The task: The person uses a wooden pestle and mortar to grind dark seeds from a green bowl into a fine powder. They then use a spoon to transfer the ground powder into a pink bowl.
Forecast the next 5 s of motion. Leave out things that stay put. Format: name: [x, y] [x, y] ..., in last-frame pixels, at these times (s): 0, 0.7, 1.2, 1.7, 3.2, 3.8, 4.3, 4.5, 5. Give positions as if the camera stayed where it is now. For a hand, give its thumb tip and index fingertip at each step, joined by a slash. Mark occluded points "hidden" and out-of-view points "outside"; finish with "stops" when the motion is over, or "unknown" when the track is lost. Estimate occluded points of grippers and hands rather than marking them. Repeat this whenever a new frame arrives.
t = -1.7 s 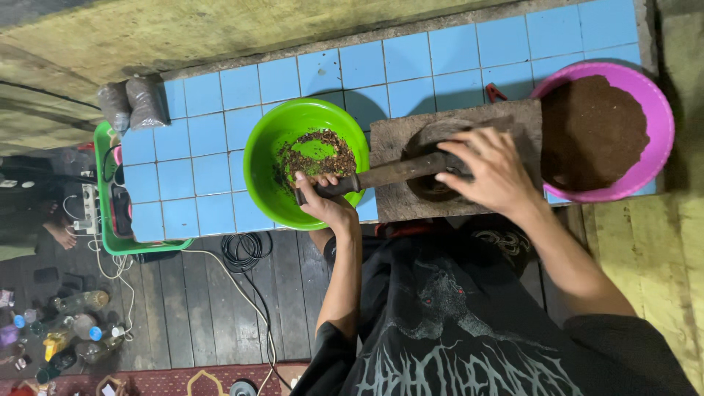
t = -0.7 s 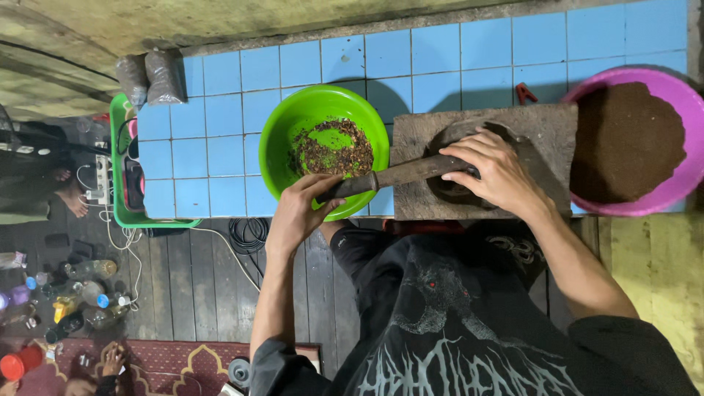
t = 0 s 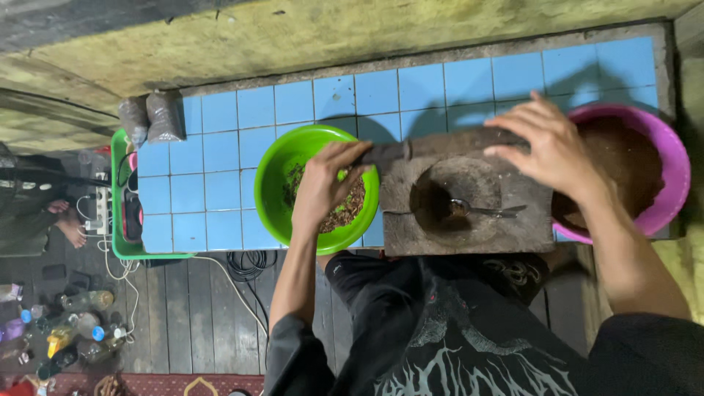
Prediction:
dark wooden pestle: [438, 145] [457, 96] [456, 99] [451, 97] [479, 97] stops
wooden block mortar: [466, 201] [466, 201] [466, 201] [466, 201] [466, 201] [466, 198] [468, 188] stops
metal spoon: [485, 210] [485, 210] [485, 210] [485, 210] [485, 210] [485, 210] [491, 195] [490, 187] [491, 171]
left hand: [370, 170]/[370, 141] [405, 114]/[410, 96] [403, 116]/[408, 100] [401, 116]/[405, 99] [433, 118]/[435, 104] [448, 156]/[425, 158] [436, 154]/[425, 154] [432, 156]/[422, 157] [422, 184]/[409, 184]
right hand: [487, 156]/[484, 123] [502, 109]/[501, 86] [492, 110]/[490, 90] [486, 108]/[484, 88] [520, 119]/[527, 89] [521, 219]/[533, 203] [550, 199]/[534, 179] [551, 183]/[540, 162] [538, 139]/[525, 115]

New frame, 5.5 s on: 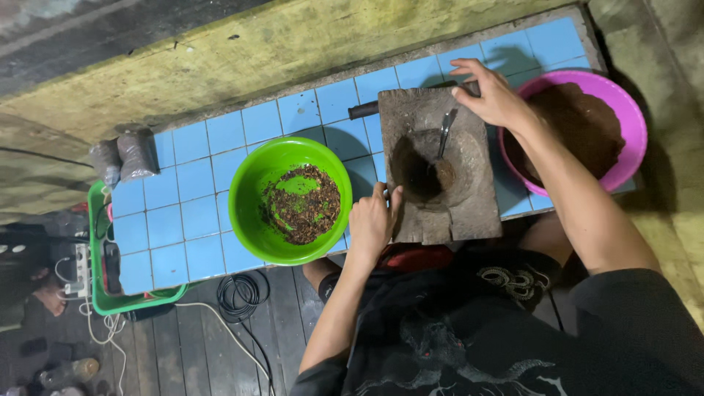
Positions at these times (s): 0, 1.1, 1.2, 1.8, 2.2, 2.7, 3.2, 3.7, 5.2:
wooden block mortar: [438, 166] [442, 182] [442, 185] [452, 188] [460, 182] [480, 175] [488, 175] stops
metal spoon: [443, 141] [463, 136] [462, 138] [468, 126] [481, 115] [497, 114] [507, 140] [525, 136] [621, 138]
left hand: [399, 190]/[384, 195] [406, 103]/[405, 86] [406, 108]/[407, 92] [420, 89]/[418, 75] [437, 74]/[434, 69] [461, 67]/[458, 61] [480, 60]/[474, 57] [481, 60]/[477, 57] [485, 60]/[481, 59]
right hand: [452, 94]/[451, 63] [481, 193]/[508, 162] [480, 199]/[505, 164] [497, 196]/[514, 165] [503, 172]/[523, 137] [502, 117]/[508, 100] [515, 133]/[521, 129] [542, 128]/[534, 126] [675, 121]/[664, 125]

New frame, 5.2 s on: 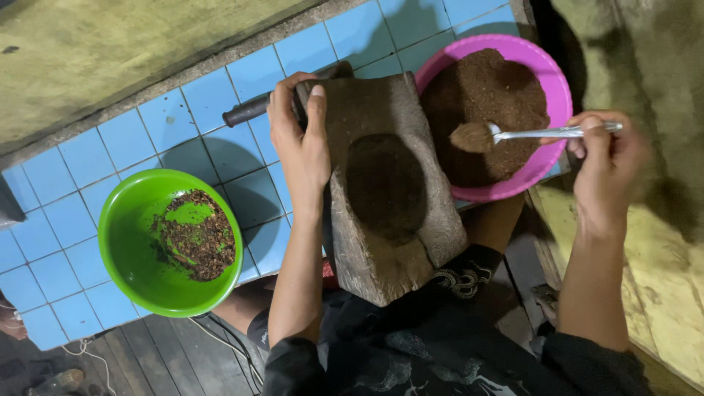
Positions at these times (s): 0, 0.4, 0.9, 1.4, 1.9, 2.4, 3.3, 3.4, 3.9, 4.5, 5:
wooden block mortar: [387, 187] [388, 185] [390, 181] [399, 181] [399, 177] [398, 176] [399, 172] [400, 173] [395, 171] [405, 177] [408, 172]
metal spoon: [533, 134] [542, 127] [428, 199] [426, 165] [426, 163] [419, 144] [406, 156] [414, 167] [434, 200] [430, 154] [418, 155]
left hand: [315, 93]/[318, 83] [316, 91]/[317, 82] [329, 86]/[329, 77] [332, 86]/[330, 78] [333, 83]/[333, 75] [329, 83]/[330, 76] [333, 82]/[331, 74] [333, 82]/[333, 72] [331, 80]/[332, 73] [341, 81]/[342, 71] [347, 79]/[347, 67]
right hand: [587, 121]/[576, 127] [577, 151]/[572, 139] [434, 205]/[429, 193] [443, 171]/[431, 161] [455, 166]/[438, 153] [453, 152]/[444, 139] [424, 163]/[413, 151] [431, 176]/[414, 162] [440, 209]/[440, 199] [460, 167]/[455, 156] [434, 163]/[421, 151]

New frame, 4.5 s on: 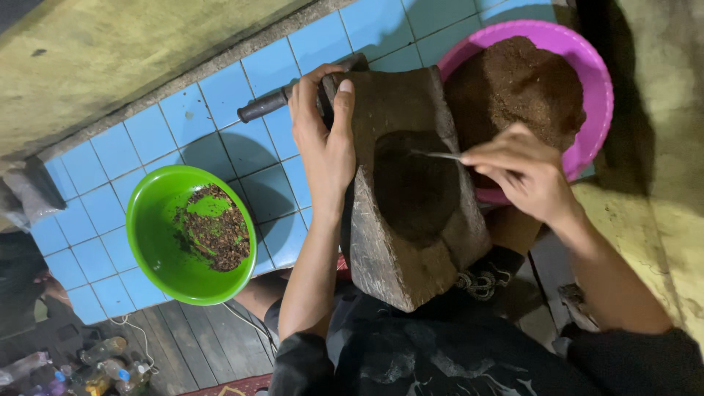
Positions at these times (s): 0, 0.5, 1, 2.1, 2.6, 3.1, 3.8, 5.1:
metal spoon: [445, 155] [433, 155] [438, 160] [456, 152] [464, 179] [485, 166] [569, 131] [454, 201]
right hand: [477, 169]/[472, 158] [450, 164]/[436, 151] [456, 168]/[440, 157] [483, 167]/[480, 153] [483, 163]/[478, 159] [522, 149]/[512, 146] [623, 158]/[612, 154] [471, 206]/[471, 199]

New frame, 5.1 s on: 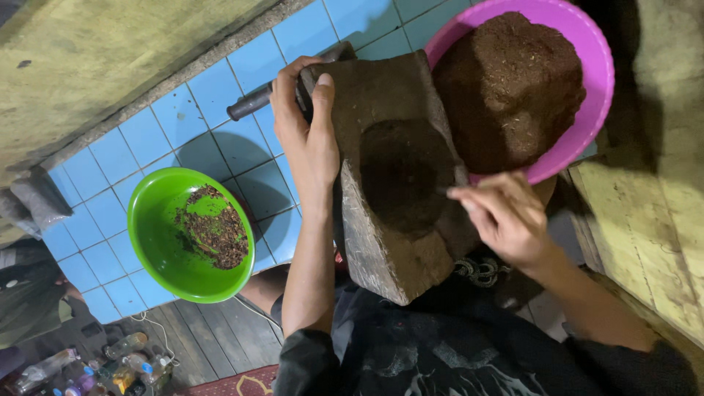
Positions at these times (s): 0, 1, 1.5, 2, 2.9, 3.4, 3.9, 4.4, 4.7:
metal spoon: [445, 191] [412, 143] [411, 133] [424, 133] [400, 153] [406, 153] [419, 151] [437, 151] [441, 158]
right hand: [464, 195]/[463, 189] [426, 152]/[413, 141] [431, 139]/[415, 130] [446, 139]/[428, 126] [416, 164]/[403, 152] [423, 163]/[411, 149] [439, 158]/[425, 148] [467, 154]/[456, 140] [468, 169]/[464, 156]

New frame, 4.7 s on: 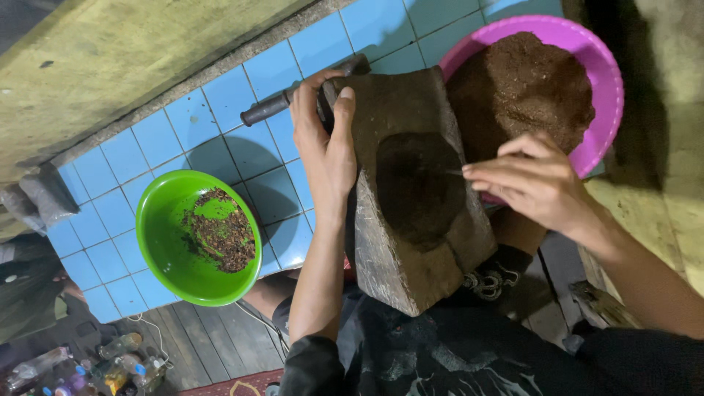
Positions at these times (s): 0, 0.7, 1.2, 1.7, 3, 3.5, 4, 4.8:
metal spoon: [453, 172] [464, 154] [474, 200] [447, 221] [462, 185] [439, 158] [439, 146] [452, 149]
right hand: [479, 184]/[477, 171] [482, 163]/[485, 157] [502, 204]/[497, 195] [457, 227]/[458, 222] [492, 192]/[491, 182] [451, 167]/[447, 157] [463, 151]/[450, 137] [477, 155]/[469, 144]

